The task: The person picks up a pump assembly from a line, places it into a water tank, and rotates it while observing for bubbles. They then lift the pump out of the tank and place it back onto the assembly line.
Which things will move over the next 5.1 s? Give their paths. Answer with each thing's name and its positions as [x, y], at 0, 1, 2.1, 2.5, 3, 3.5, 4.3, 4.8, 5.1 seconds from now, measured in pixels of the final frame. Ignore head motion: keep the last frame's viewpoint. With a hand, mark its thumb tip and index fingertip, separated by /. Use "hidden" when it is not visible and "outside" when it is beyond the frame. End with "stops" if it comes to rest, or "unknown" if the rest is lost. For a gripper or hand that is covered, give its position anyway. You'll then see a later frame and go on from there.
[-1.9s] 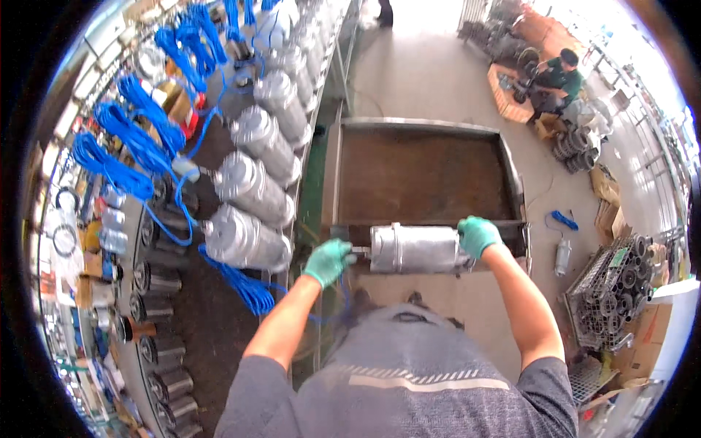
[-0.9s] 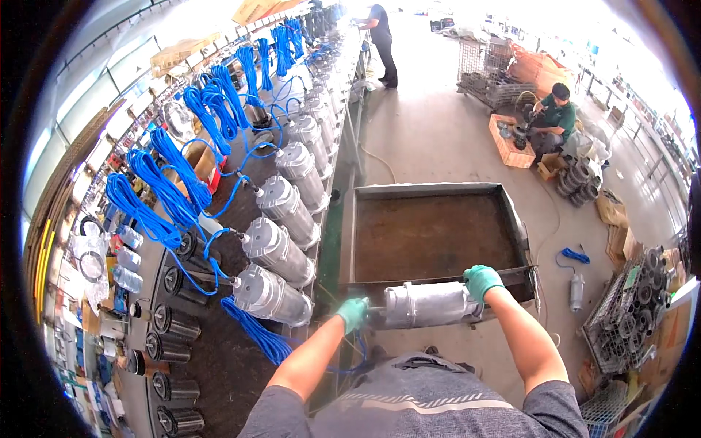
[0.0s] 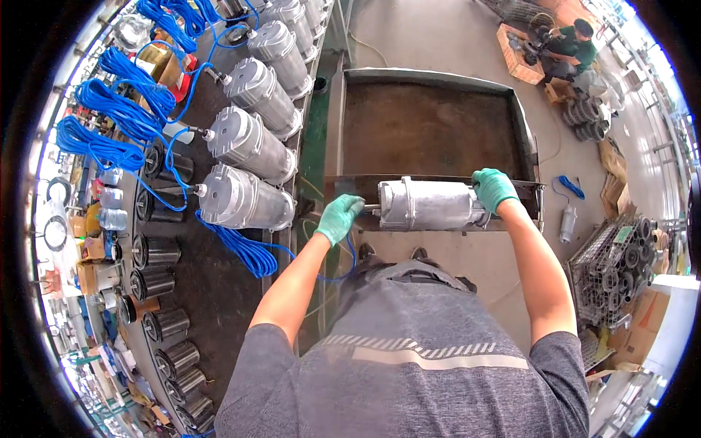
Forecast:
metal air nozzle with hose: [540, 203] [540, 203] [480, 189] [476, 191] [481, 184] stops
black pneumatic driver: [363, 208] [358, 209] [336, 186] stops
left hand: [360, 201]/[359, 197] [354, 197]/[355, 212] [395, 213]/[379, 184] stops
right hand: [478, 183]/[476, 183] [479, 183]/[477, 183] [493, 198]/[488, 195] [473, 195]/[487, 186] [490, 193]/[493, 190] [489, 192]/[488, 182] [489, 187]/[493, 176] [490, 188]/[495, 182] [488, 190]/[487, 178]

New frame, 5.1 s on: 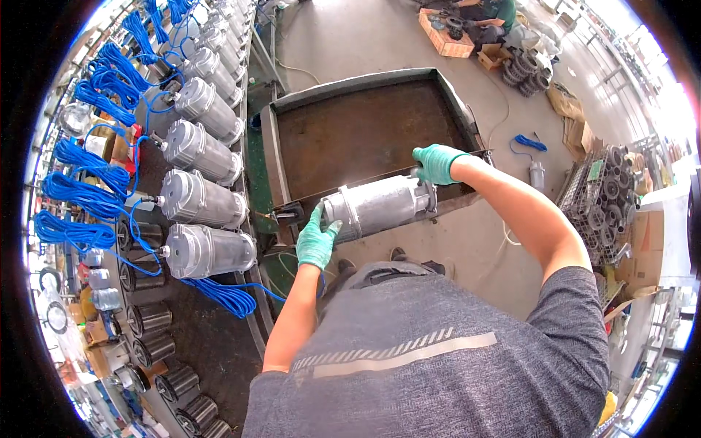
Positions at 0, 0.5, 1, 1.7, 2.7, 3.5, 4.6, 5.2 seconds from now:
silver cylindrical pump: [376, 207] [378, 205] [380, 203] [375, 205] [373, 208] [297, 416] outside outside
coiled blue cable: [228, 297] [228, 297] [228, 297] [226, 294] outside outside outside outside
metal air nozzle with hose: [418, 171] [429, 157] [492, 169] hidden hidden hidden hidden hidden
left hand: [340, 225]/[321, 202] [338, 225]/[320, 201] [335, 226]/[317, 202] [223, 279]/[211, 288] outside unknown
right hand: [427, 174]/[424, 163] [439, 161]/[432, 154] [496, 173]/[496, 175] [438, 164]/[436, 169] [420, 168]/[415, 175] [319, 385]/[322, 388] [354, 248]/[355, 249] [409, 256]/[409, 257]

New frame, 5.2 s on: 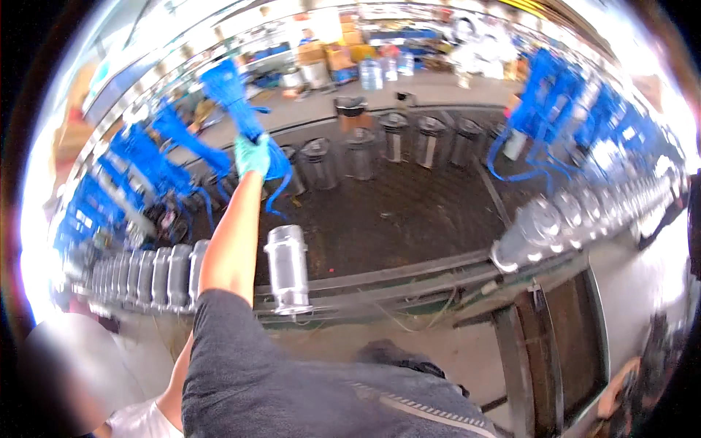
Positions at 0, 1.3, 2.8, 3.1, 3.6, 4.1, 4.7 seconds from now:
silver cylindrical pump: [527, 233] [527, 233] [527, 233] [526, 227] [564, 300] [529, 364] [523, 366]
coiled blue cable: [533, 93] [506, 76] [463, 191] [464, 182] [483, 185] [456, 200] [456, 200]
left hand: [269, 133]/[252, 136] [529, 109]/[505, 90] [506, 196]/[497, 201] [541, 184]/[536, 200] [577, 226]/[561, 249] [539, 310]/[533, 316] [529, 323]/[525, 318]
right hand: [474, 396]/[471, 396] [479, 431]/[473, 433] [472, 431]/[466, 432] [480, 425]/[476, 425] [541, 356]/[529, 349] [550, 400]/[539, 406] [541, 404]/[544, 402]

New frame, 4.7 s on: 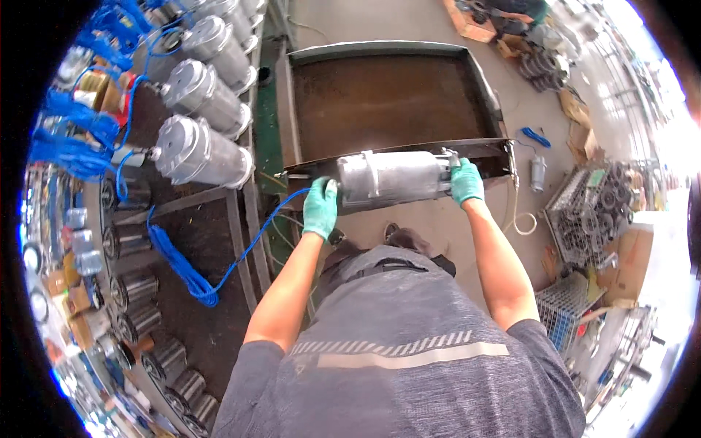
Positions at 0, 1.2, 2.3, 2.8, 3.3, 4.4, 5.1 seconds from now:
silver cylindrical pump: [394, 177] [372, 177] [383, 174] stops
metal air nozzle with hose: [513, 162] [517, 158] [456, 158] [457, 154] stops
left hand: [336, 184]/[329, 181] [346, 191]/[325, 167] [355, 192]/[329, 168] stops
right hand: [455, 168]/[453, 159] [502, 167]/[507, 169] [458, 166]/[452, 155] [458, 158]/[463, 152] stops

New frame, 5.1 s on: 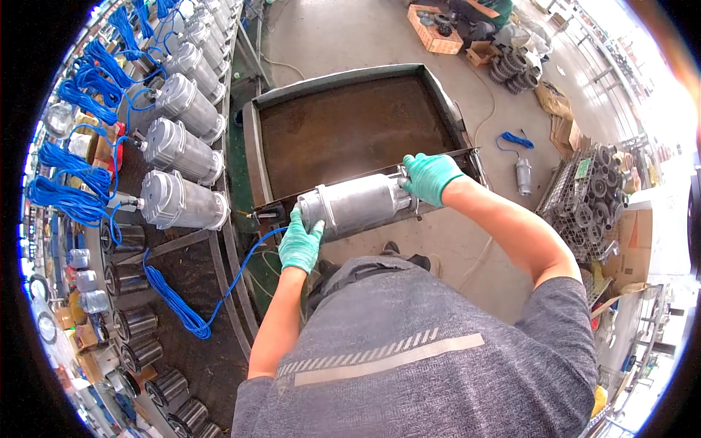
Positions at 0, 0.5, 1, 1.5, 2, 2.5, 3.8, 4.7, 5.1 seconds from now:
metal air nozzle with hose: [402, 173] [401, 174] [400, 175] [400, 174] [396, 174] [395, 180] [398, 178] [469, 159] [436, 172]
left hand: [321, 225]/[295, 207] [320, 225]/[294, 206] [319, 226]/[295, 206] [321, 225]/[296, 205] [320, 226]/[293, 207] [321, 226]/[296, 206] [315, 227]/[292, 206] [307, 230]/[288, 208] [313, 227]/[291, 206]
right hand: [406, 177]/[415, 172] [410, 183]/[414, 179] [410, 180]/[410, 170] [409, 183]/[406, 180] [407, 185]/[402, 180] [395, 183]/[397, 177] [394, 177]/[404, 173] [458, 154]/[470, 147] [436, 167]/[439, 158]

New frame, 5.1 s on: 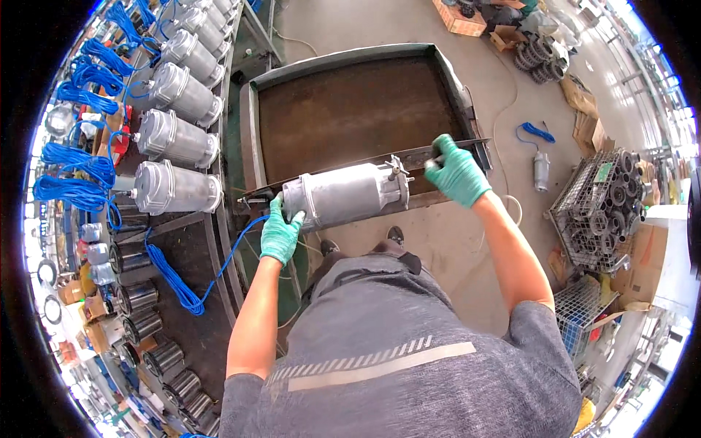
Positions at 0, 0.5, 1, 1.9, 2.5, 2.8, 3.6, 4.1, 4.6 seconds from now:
metal air nozzle with hose: [433, 165] [393, 163] [392, 162] [391, 158] [391, 160] [391, 162] [484, 158] stops
left hand: [301, 215]/[281, 192] [306, 214]/[284, 192] [308, 214]/[287, 193] [307, 214]/[288, 193] [306, 214]/[288, 194] [306, 215]/[287, 194] [300, 215]/[282, 193] [300, 210]/[281, 192] [248, 191]/[251, 196]
right hand: [432, 160]/[437, 150] [396, 174]/[401, 163] [395, 172]/[401, 163] [396, 166]/[402, 159] [397, 167]/[401, 161] [395, 169]/[400, 162] [480, 151]/[487, 150] [440, 178]/[430, 148] [401, 167]/[406, 152]

